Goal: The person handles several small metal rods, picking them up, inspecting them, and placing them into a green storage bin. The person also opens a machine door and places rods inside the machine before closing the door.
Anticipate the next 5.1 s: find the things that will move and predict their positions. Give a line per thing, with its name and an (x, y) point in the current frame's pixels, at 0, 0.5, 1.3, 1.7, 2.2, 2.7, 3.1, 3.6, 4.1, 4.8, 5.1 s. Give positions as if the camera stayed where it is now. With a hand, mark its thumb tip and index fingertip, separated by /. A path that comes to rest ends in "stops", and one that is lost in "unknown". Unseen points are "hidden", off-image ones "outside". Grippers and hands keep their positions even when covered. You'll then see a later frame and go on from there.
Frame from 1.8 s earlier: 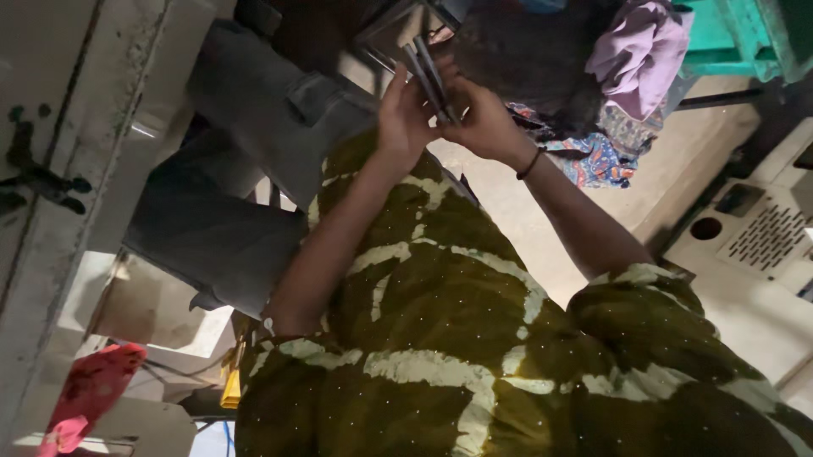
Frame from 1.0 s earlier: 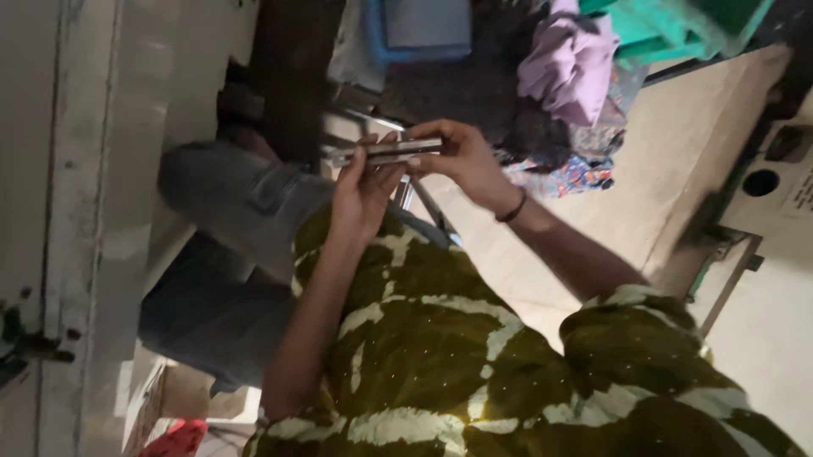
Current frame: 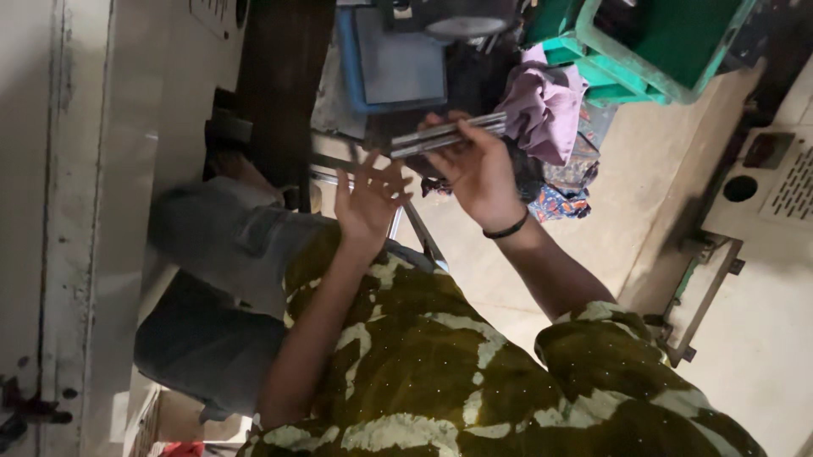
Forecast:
steel rod: (448, 138) (455, 136) (476, 135) (495, 114) (491, 119) (485, 121) (406, 176) (382, 176) (387, 173) (476, 38) (478, 33)
steel rod: (447, 128) (456, 121) (469, 123) (490, 103) (484, 106) (476, 112) (397, 174) (372, 175) (378, 174) (466, 40) (469, 34)
left hand: (335, 168)/(379, 151) (347, 178)/(397, 173) (354, 178)/(400, 176) (350, 183)/(395, 178) (351, 180)/(397, 173) (353, 178)/(399, 172) (384, 179)/(395, 164) (388, 180)/(392, 165) (375, 173)/(389, 158) (361, 171)/(402, 154) (363, 174)/(404, 159)
right hand: (467, 123)/(453, 118) (472, 116)/(457, 113) (478, 118)/(467, 113) (496, 100)/(486, 94) (490, 105)/(479, 91) (481, 107)/(475, 95) (394, 186)/(394, 170) (418, 92)/(424, 90) (411, 90)/(426, 71) (448, 42)/(464, 33) outside

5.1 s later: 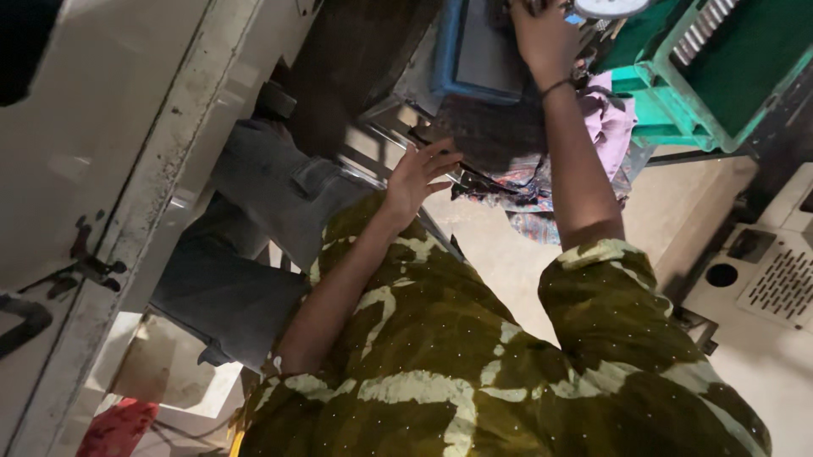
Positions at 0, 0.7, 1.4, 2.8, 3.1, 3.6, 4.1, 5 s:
steel rod: (546, 34) (550, 26) hidden (448, 165) (447, 178) (436, 179) stops
steel rod: (537, 33) (543, 24) hidden (467, 154) (468, 167) (463, 161) stops
dark U-shaped snap gauge: hidden hidden hidden (421, 178) (430, 176) (435, 185) stops
left hand: (411, 145)/(449, 142) (415, 147)/(445, 143) (415, 144)/(444, 141) (416, 152)/(429, 175) (418, 149)/(438, 169) (429, 150)/(440, 171) (428, 151)/(446, 166) (423, 148)/(442, 164)
right hand: outside/(540, 2) (526, 24)/(528, 41) outside (453, 184)/(452, 165) (453, 188)/(449, 176) (448, 186)/(449, 178) (447, 186)/(444, 183) (448, 188)/(445, 185)

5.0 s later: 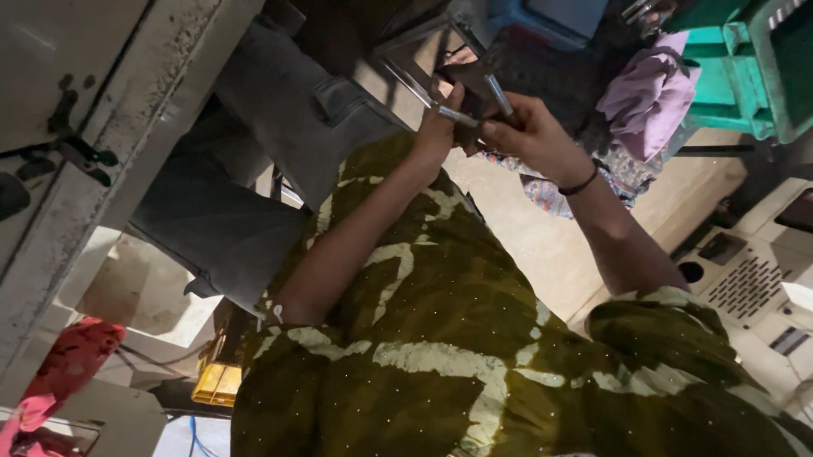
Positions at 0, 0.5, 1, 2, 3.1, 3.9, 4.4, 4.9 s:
steel rod: (467, 121) (463, 118) (457, 123) (429, 146) (434, 120) (435, 127) stops
steel rod: (503, 104) (504, 101) (500, 105) (450, 135) (448, 143) (452, 161) (450, 163) (442, 150)
dark U-shaped snap gauge: (462, 132) (462, 134) (424, 138) (434, 139) (444, 125) (446, 139) (445, 142) (440, 130)
left hand: (458, 82)/(474, 106) (455, 81)/(470, 115) (404, 93)/(432, 115) (407, 86)/(442, 107) (422, 95)/(449, 120) (423, 97)/(450, 123) (424, 100)/(450, 120) (420, 96)/(443, 123)
right hand: (483, 130)/(479, 127) (485, 130)/(480, 127) (471, 141)/(472, 125) (460, 149)/(462, 122) (446, 168)/(473, 154) (444, 181)/(467, 165) (443, 186)/(481, 170) (438, 172)/(468, 168)

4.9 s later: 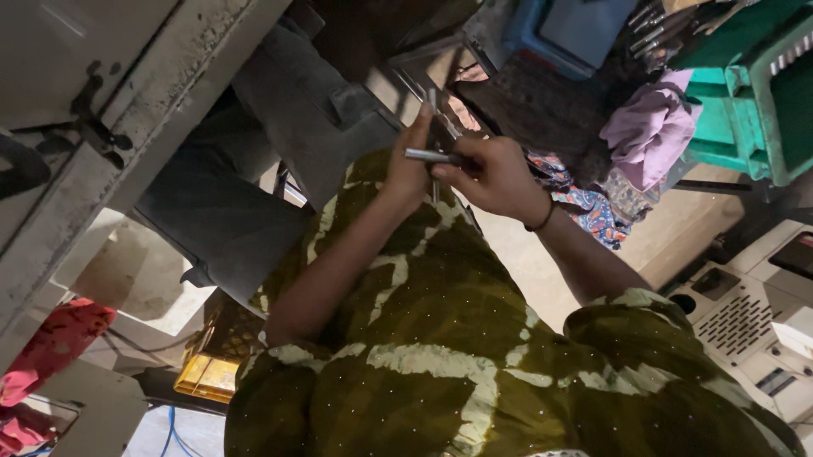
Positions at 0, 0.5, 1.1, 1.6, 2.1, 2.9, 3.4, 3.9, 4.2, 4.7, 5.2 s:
steel rod: (434, 140) (405, 133) (416, 128) (445, 125) (435, 125) (437, 126) (437, 124) (440, 122) (444, 123) (447, 117) (445, 105)
steel rod: (442, 157) (456, 144) (428, 125) (453, 125) (443, 125) (445, 126) (445, 124) (447, 122) (451, 122) (456, 118) (456, 103)
dark U-shaped snap gauge: (441, 140) (400, 135) (428, 132) (609, 12) (590, 11) (561, 10) (563, 21) (568, 19) (562, 21) (456, 98) (452, 97)
left hand: (424, 106)/(444, 133) (383, 93)/(409, 107) (397, 92)/(440, 96) (441, 85)/(461, 81) (440, 95)/(460, 98) (442, 93)/(462, 96) (444, 92)/(463, 98) (441, 85)/(462, 92) (436, 86)/(455, 66) (443, 80)/(467, 83) (428, 76)/(450, 82)
right hand: (437, 178)/(466, 176) (450, 160)/(466, 160) (428, 148)/(443, 117) (589, 11)/(604, 1) outside (557, 43)/(577, 20) outside (553, 43)/(585, 2) (547, 51)/(571, 27) (471, 100)/(464, 99) (452, 123)/(464, 76)

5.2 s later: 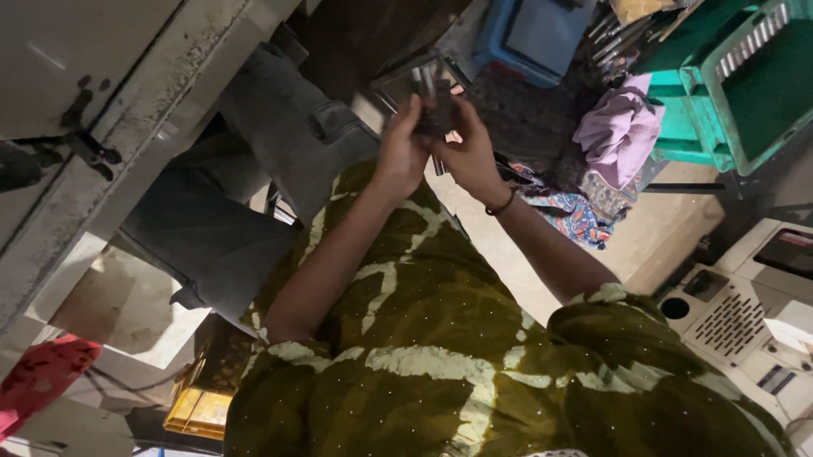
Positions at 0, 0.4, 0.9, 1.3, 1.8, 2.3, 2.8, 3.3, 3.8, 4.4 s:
steel rod: (428, 127) (463, 106) (469, 107) (438, 145) (435, 146) (426, 119) (412, 145) (416, 140) (413, 143) (406, 140)
steel rod: (438, 124) (477, 109) (484, 107) (459, 136) (454, 134) (451, 115) (452, 127) (438, 145) (459, 118) (415, 136)
dark U-shaped snap gauge: (434, 119) (421, 114) (427, 132) (424, 142) (426, 146) (414, 124) (422, 142) (427, 147) (427, 135) (433, 121)
left hand: (410, 100)/(432, 105) (402, 93)/(420, 100) (407, 96)/(434, 111) (415, 91)/(439, 122) (420, 99)/(443, 122) (372, 91)/(430, 93) (408, 91)/(431, 122) (427, 101)/(434, 131) (404, 89)/(440, 116) (412, 100)/(428, 105)
right hand: (435, 143)/(445, 99) (475, 112)/(462, 100) (477, 112)/(469, 99) (448, 146)/(446, 140) (444, 150)/(446, 143) (441, 129)/(440, 118) (458, 143)/(454, 113) (449, 154)/(445, 140) (454, 140)/(461, 122) (450, 121)/(462, 100)

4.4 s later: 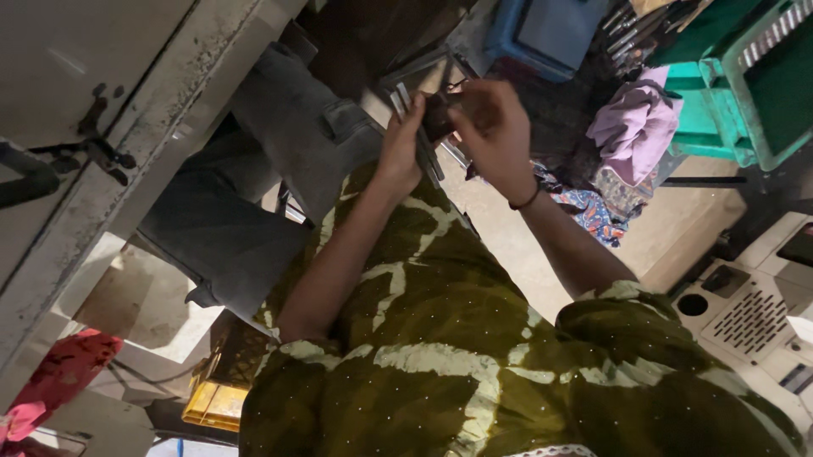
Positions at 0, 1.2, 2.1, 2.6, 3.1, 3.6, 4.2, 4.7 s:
steel rod: (413, 137) (420, 137) (564, 115) hidden hidden hidden hidden hidden
steel rod: (422, 132) (428, 132) (574, 110) hidden hidden hidden hidden hidden
left hand: (418, 95)/(435, 100) (390, 96)/(430, 98) (418, 75)/(465, 78) (425, 92)/(460, 101) (422, 92)/(461, 106) (424, 93)/(462, 108) (425, 92)/(463, 101) (431, 94)/(472, 98)

